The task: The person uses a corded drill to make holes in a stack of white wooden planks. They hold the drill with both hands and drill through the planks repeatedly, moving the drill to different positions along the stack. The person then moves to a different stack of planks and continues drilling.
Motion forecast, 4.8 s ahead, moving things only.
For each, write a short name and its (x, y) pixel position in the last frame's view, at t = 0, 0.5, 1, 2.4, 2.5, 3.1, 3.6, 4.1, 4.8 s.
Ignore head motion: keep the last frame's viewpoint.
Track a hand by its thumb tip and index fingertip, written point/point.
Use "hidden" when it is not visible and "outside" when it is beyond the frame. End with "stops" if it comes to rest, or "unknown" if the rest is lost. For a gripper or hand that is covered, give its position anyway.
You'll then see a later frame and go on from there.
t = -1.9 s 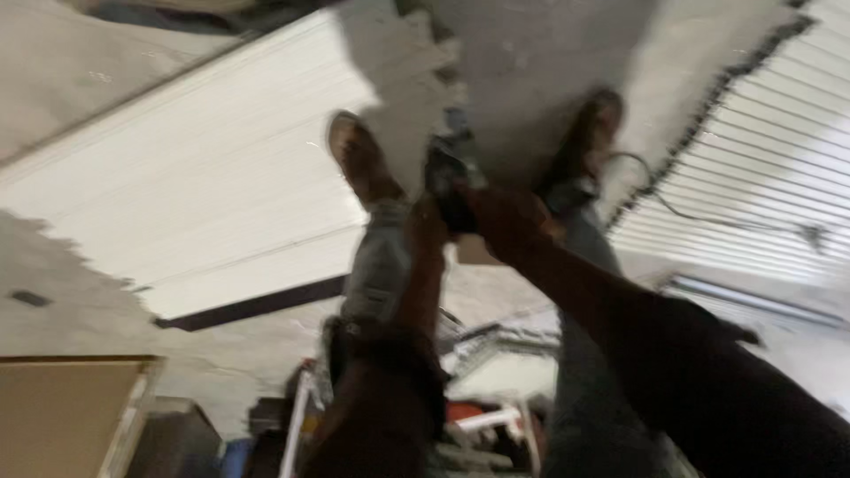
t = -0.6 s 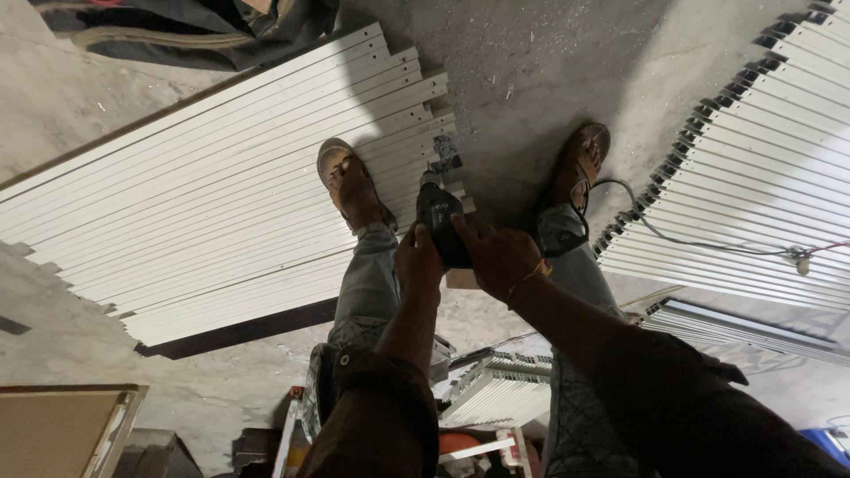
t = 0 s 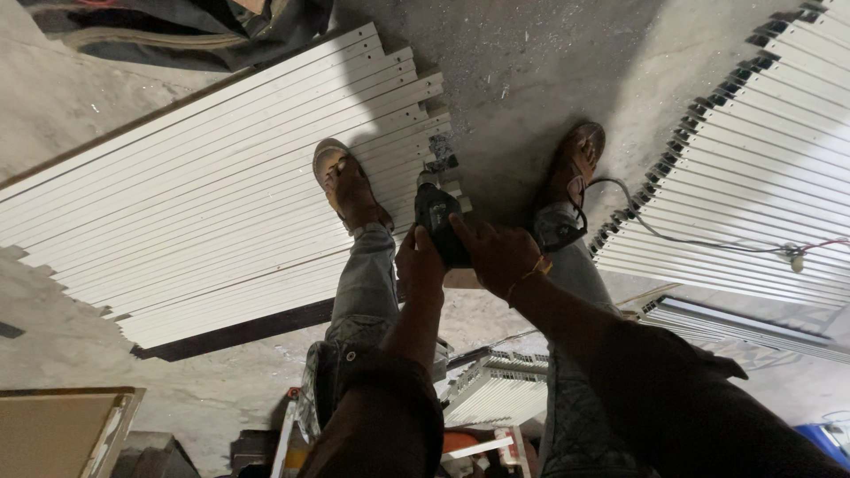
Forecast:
black corded drill: (440, 220) (438, 233) stops
left hand: (417, 227)/(420, 221) (416, 241)/(420, 234) (424, 245)/(433, 246) (423, 239)/(429, 248) (422, 241)/(430, 250) (422, 241)/(431, 250) (424, 241)/(432, 246) stops
right hand: (476, 262)/(455, 213) (467, 267)/(453, 231) (476, 279)/(462, 243) (475, 281)/(458, 237) (473, 279)/(458, 235) (474, 281)/(460, 236) (476, 278)/(459, 236) stops

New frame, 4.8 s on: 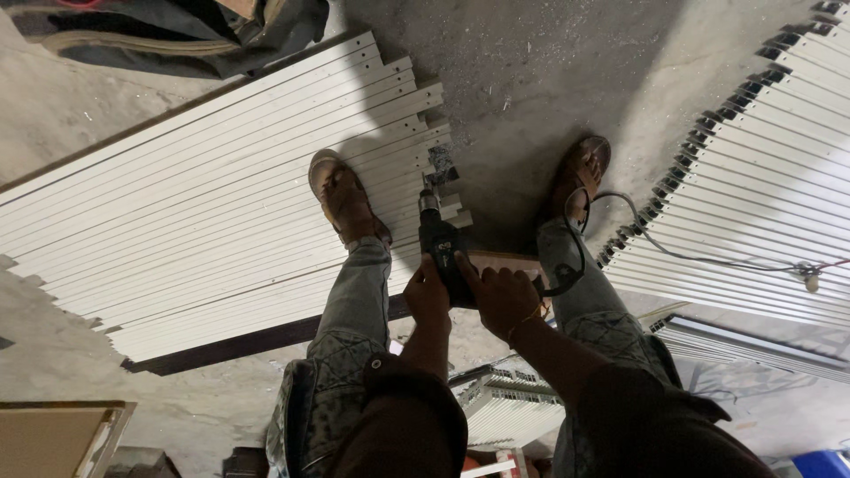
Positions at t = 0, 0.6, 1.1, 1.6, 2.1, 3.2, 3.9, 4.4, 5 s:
left hand: (425, 253)/(436, 259) (427, 252)/(435, 260) (425, 250)/(438, 259) (421, 242)/(427, 262) (417, 231)/(423, 256) (417, 255)/(407, 256) (413, 245)/(404, 249) stops
right hand: (481, 296)/(461, 252) (477, 292)/(461, 250) (483, 293)/(463, 247) (478, 294)/(458, 241) (472, 283)/(457, 231) (468, 307)/(456, 253) (460, 301)/(452, 247) stops

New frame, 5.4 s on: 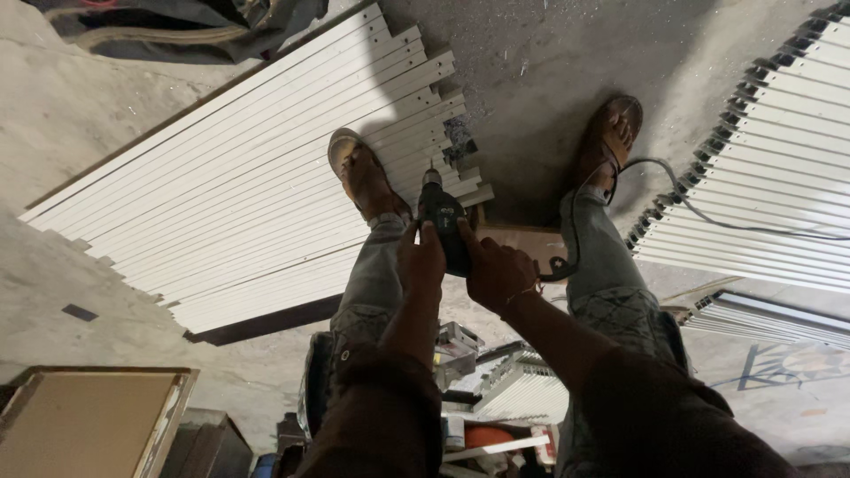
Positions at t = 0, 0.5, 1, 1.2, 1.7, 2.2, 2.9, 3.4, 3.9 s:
left hand: (426, 218)/(418, 217) (412, 213)/(414, 218) (408, 208)/(410, 218) (406, 208)/(408, 219) (415, 211)/(413, 215) (415, 208)/(415, 215) (418, 228)/(415, 234) (419, 225)/(416, 225) (420, 211)/(423, 219)
right hand: (473, 269)/(463, 216) (455, 262)/(449, 210) (455, 262)/(447, 207) (453, 260)/(446, 204) (464, 259)/(452, 205) (463, 255)/(451, 202) (466, 275)/(453, 227) (466, 273)/(454, 222) (467, 255)/(455, 209)

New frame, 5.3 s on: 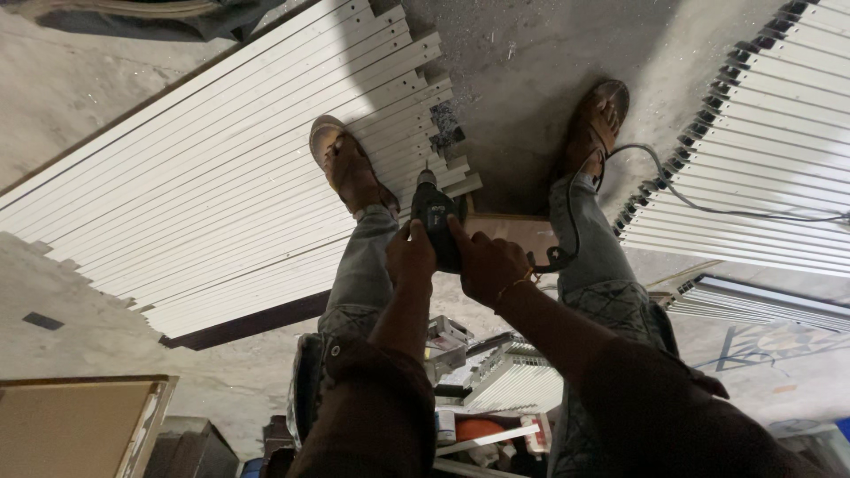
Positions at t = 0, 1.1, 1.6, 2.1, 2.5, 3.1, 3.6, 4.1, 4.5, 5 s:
black corded drill: (436, 219) (434, 215) (434, 213) (445, 226) (447, 227) (447, 227) (446, 227) (445, 232) stops
left hand: (415, 220)/(413, 222) (413, 215)/(414, 230) (414, 203)/(418, 216) (424, 227)/(426, 231) (426, 229)/(427, 229) (425, 229)/(426, 230) (428, 231)/(428, 232) (424, 239)/(426, 239) (428, 243)/(435, 240) (424, 250)/(438, 251)
right hand: (464, 270)/(453, 215) (468, 258)/(451, 208) (459, 291)/(445, 247) (478, 265)/(460, 220) (477, 268)/(463, 221) (477, 269)/(463, 220) (477, 269)/(467, 221) (476, 276)/(462, 232) (478, 274)/(464, 235) (474, 280)/(461, 239)

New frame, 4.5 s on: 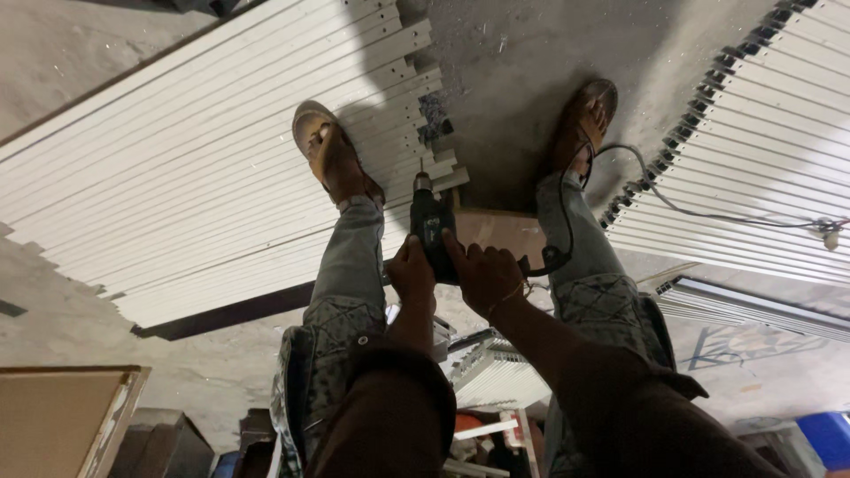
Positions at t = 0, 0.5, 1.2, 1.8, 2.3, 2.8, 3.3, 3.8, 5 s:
black corded drill: (432, 228) (434, 230) (445, 233) (447, 232) (446, 232) (447, 230) (445, 227) (436, 236) (451, 285)
left hand: (412, 235)/(420, 233) (409, 243)/(423, 244) (430, 242)/(453, 255) (434, 243)/(455, 249) (434, 240)/(457, 253) (433, 241)/(454, 252) (428, 231)/(452, 245) (433, 255)/(429, 254) (440, 243)/(446, 253)
right hand: (462, 268)/(449, 229) (458, 274)/(446, 233) (464, 283)/(450, 243) (472, 280)/(454, 244) (470, 282)/(452, 243) (469, 281)/(452, 242) (468, 275)/(444, 232) (469, 279)/(447, 236) (493, 338)/(471, 286)

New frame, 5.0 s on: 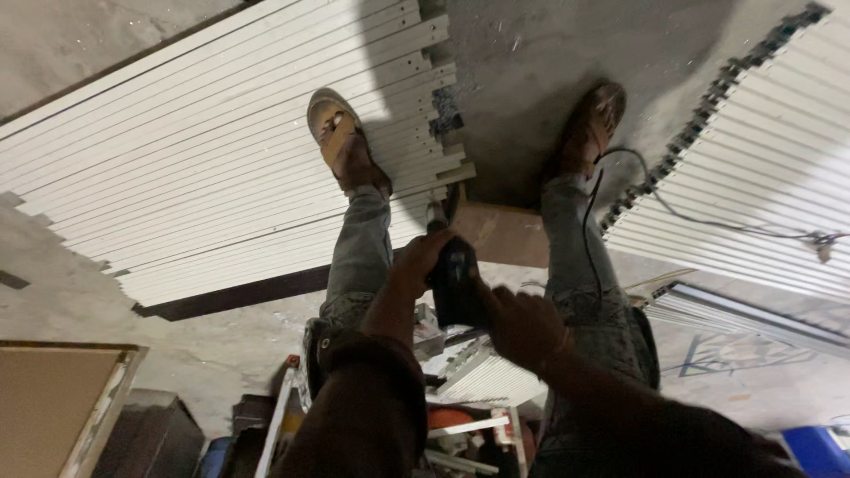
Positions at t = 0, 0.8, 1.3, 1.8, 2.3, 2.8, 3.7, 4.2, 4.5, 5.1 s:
black corded drill: (456, 272) (442, 217) (443, 218) (439, 216) (449, 218) (465, 218) stops
left hand: (447, 232)/(451, 243) (441, 215)/(431, 216) (443, 219)/(426, 219) (428, 214)/(419, 217) (432, 221)/(427, 220) (450, 218)/(444, 217) (450, 218)/(446, 217) (444, 222)/(441, 219) (443, 225)/(439, 223) (441, 231)/(443, 230)
right hand: (494, 324)/(476, 273) (469, 269)/(461, 216) (472, 266)/(462, 214) (466, 256)/(456, 213) (480, 266)/(468, 224) (493, 266)/(482, 219) (490, 265)/(484, 217) (487, 264)/(478, 220) stops

